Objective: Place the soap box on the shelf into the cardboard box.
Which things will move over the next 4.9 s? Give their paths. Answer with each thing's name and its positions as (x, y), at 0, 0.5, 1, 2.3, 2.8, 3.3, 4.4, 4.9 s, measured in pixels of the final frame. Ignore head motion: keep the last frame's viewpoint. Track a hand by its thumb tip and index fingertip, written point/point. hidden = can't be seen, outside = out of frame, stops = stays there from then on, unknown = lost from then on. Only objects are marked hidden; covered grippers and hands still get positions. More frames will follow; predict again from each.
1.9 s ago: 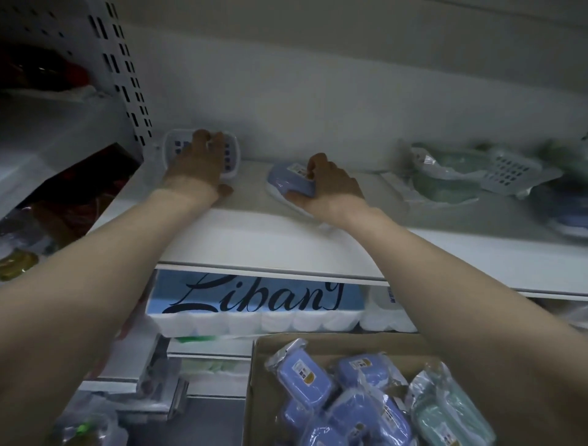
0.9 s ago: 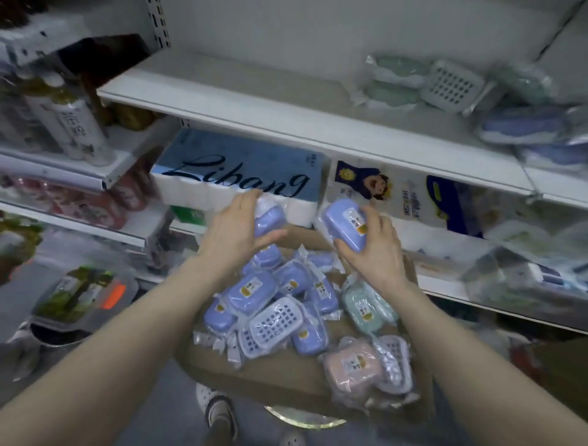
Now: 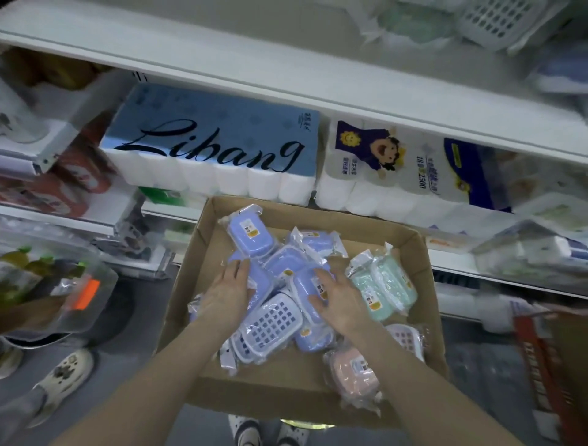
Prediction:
blue soap box: (255, 283) (289, 267) stops
blue soap box: (312, 290) (351, 302) stops
green soap box: (413, 23) (413, 23) (413, 23) (416, 65) (432, 86) (346, 267) (359, 248) (359, 248)
green soap box: (496, 17) (496, 17) (496, 17) (480, 45) (517, 83) (428, 251) (403, 251) (403, 251)
left hand: (252, 284)/(243, 253) (297, 206)/(305, 178) (426, 57)/(434, 7) (451, 70)/(405, 35) (461, 122)/(429, 56) (367, 292)/(330, 256) (370, 238)/(351, 219) (425, 125)/(420, 90)
right hand: (312, 296)/(317, 270) (395, 217)/(407, 181) (555, 75)/(587, 21) (480, 59)/(485, 35) (519, 117)/(547, 59) (435, 279)/(448, 244) (435, 243)/(435, 226) (547, 149)/(553, 111)

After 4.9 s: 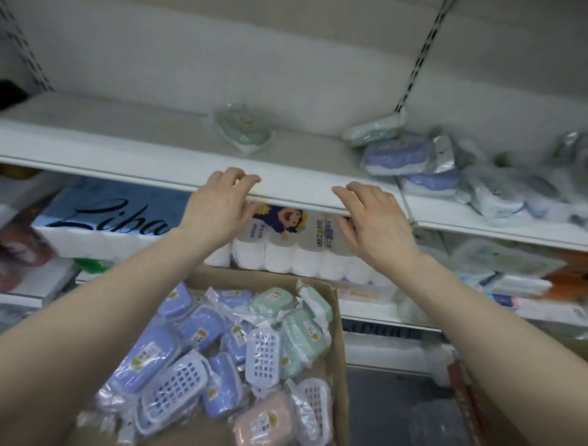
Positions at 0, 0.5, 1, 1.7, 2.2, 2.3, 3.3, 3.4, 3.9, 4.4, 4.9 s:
green soap box: (242, 127) (238, 120) (237, 142) (125, 345) (156, 360) (182, 341) (278, 311) stops
blue soap box: (397, 154) (390, 153) (355, 162) (225, 301) (225, 351) stops
green soap box: (374, 130) (374, 130) (374, 130) (374, 130) (374, 130) (374, 130) (374, 130) (374, 130) (374, 130) (366, 146) (327, 156)
blue soap box: (430, 181) (430, 181) (430, 181) (430, 181) (430, 181) (430, 181) (430, 181) (430, 181) (430, 181) (421, 171) (403, 179)
left hand: (257, 202)/(254, 179) (270, 150)/(266, 124) (256, 162)/(249, 150) (130, 368)/(111, 335) (162, 387)/(152, 357) (187, 368)/(177, 339) (305, 259)/(306, 245) (320, 239)/(321, 227) (372, 166)/(373, 135) (355, 156)/(354, 143) (334, 172)/(316, 138)
right hand: (341, 215)/(342, 190) (384, 160)/(397, 141) (357, 177)/(366, 148) (218, 319)/(233, 282) (233, 340)/(239, 319) (259, 326)/(264, 306) (357, 252)/(359, 228) (375, 234)/(377, 207) (433, 178)/(444, 150) (412, 186)/(417, 158) (387, 196)/(413, 166)

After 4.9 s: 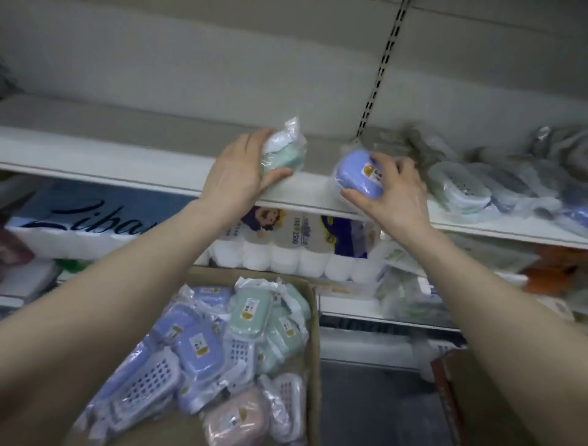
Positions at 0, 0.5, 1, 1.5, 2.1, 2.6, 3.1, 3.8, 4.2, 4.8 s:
green soap box: (280, 152) (121, 321) (101, 398) (256, 384) (255, 372) stops
blue soap box: (360, 174) (228, 330) (185, 339) stops
grey soap box: (388, 144) (388, 144) (388, 144) (388, 144) (388, 144) (388, 144) (388, 144) (387, 147) (388, 154) (295, 163)
grey soap box: (432, 144) (432, 144) (432, 144) (432, 144) (432, 144) (432, 144) (432, 144) (439, 133) (464, 113) (375, 164)
left hand: (287, 167)/(271, 134) (116, 333)/(102, 306) (92, 398)/(78, 379) (261, 370)/(257, 348) (270, 298)/(274, 275) (352, 205)/(357, 175) (402, 161)/(400, 132) (390, 157)/(389, 128) (406, 169)/(390, 138) (320, 181)/(289, 142)
right hand: (345, 191)/(373, 161) (210, 349)/(235, 316) (182, 348)/(198, 323) (296, 340)/(304, 323) (321, 285)/(321, 262) (415, 213)/(418, 187) (468, 173)/(470, 157) (437, 136)/(444, 131) (462, 127)/(468, 107) (393, 150)/(386, 150)

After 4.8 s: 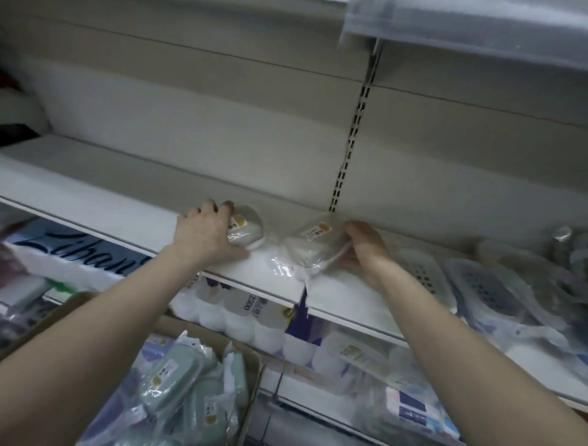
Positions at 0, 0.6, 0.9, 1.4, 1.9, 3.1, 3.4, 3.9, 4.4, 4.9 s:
grey soap box: (239, 227) (170, 237) (55, 293) outside outside hidden hidden hidden hidden hidden
grey soap box: (318, 242) (274, 240) (151, 259) (119, 386) (12, 435) outside stops
green soap box: (425, 280) (425, 280) (425, 280) (425, 280) (425, 280) (425, 280) (425, 280) (414, 277) (334, 224) (285, 231)
blue soap box: (485, 294) (485, 294) (485, 294) (485, 294) (485, 294) (485, 294) (485, 294) (471, 291) (392, 248) (375, 247)
left hand: (251, 252)/(229, 206) (181, 267)/(148, 220) (60, 320)/(25, 276) outside outside (119, 318)/(140, 288) (296, 307)/(317, 267) (415, 312)/(430, 276) (317, 224)/(322, 183) (247, 213)/(251, 201)
right hand: (344, 229)/(338, 227) (279, 269)/(291, 224) (148, 299)/(172, 238) (89, 417)/(141, 366) outside/(36, 407) (213, 329)/(231, 285) (381, 313)/(401, 276) (471, 334)/(484, 302) (423, 252)/(416, 232) (359, 250)/(384, 245)

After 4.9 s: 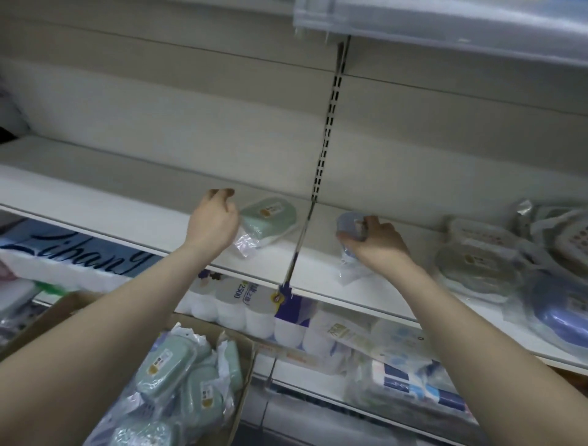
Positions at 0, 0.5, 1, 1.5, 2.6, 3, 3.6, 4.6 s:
green soap box: (267, 218) (254, 218) (67, 262) outside (157, 396) (153, 400) stops
blue soap box: (353, 229) (342, 232) (177, 259) (79, 364) (81, 356) stops
grey soap box: (478, 269) (478, 269) (478, 269) (478, 269) (478, 269) (478, 269) (475, 274) (369, 264)
blue soap box: (562, 308) (562, 308) (562, 308) (562, 308) (562, 308) (562, 308) (561, 307) (488, 294)
left hand: (229, 202)/(233, 191) (254, 241)/(246, 204) (63, 301)/(42, 253) outside (138, 399)/(158, 350) (200, 312)/(213, 282) (464, 297)/(474, 252) (367, 300)/(352, 237)
right hand: (338, 232)/(362, 227) (338, 252)/(354, 223) (170, 294)/(195, 244) (63, 393)/(100, 349) (197, 364)/(218, 336) (273, 325)/(291, 288) (546, 317)/(578, 290) (470, 318)/(506, 289)

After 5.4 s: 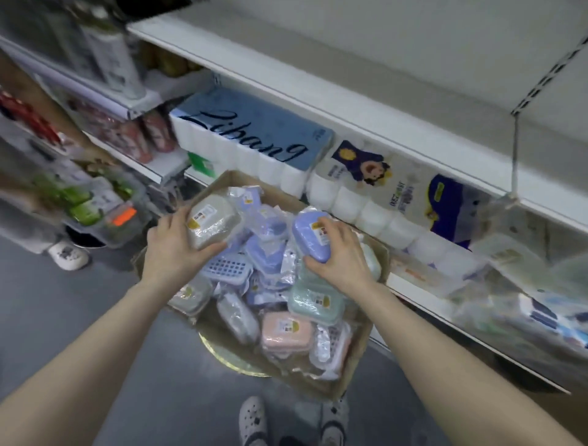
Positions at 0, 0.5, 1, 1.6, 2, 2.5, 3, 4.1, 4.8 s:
grey soap box: (211, 222) (200, 254) (272, 305) (269, 308) hidden hidden hidden hidden hidden
blue soap box: (313, 235) (262, 215) (260, 211) (260, 211) hidden hidden hidden hidden hidden
pink soap box: outside outside outside outside outside outside outside outside (477, 139)
left hand: (227, 242)/(188, 209) (213, 279)/(182, 242) (257, 323)/(273, 282) (347, 251)/(356, 222) (551, 229)/(578, 200) outside outside outside (500, 164)/(474, 124)
right hand: (307, 261)/(319, 226) (274, 241)/(278, 211) (338, 278)/(338, 251) (411, 269)/(417, 239) outside outside outside outside outside

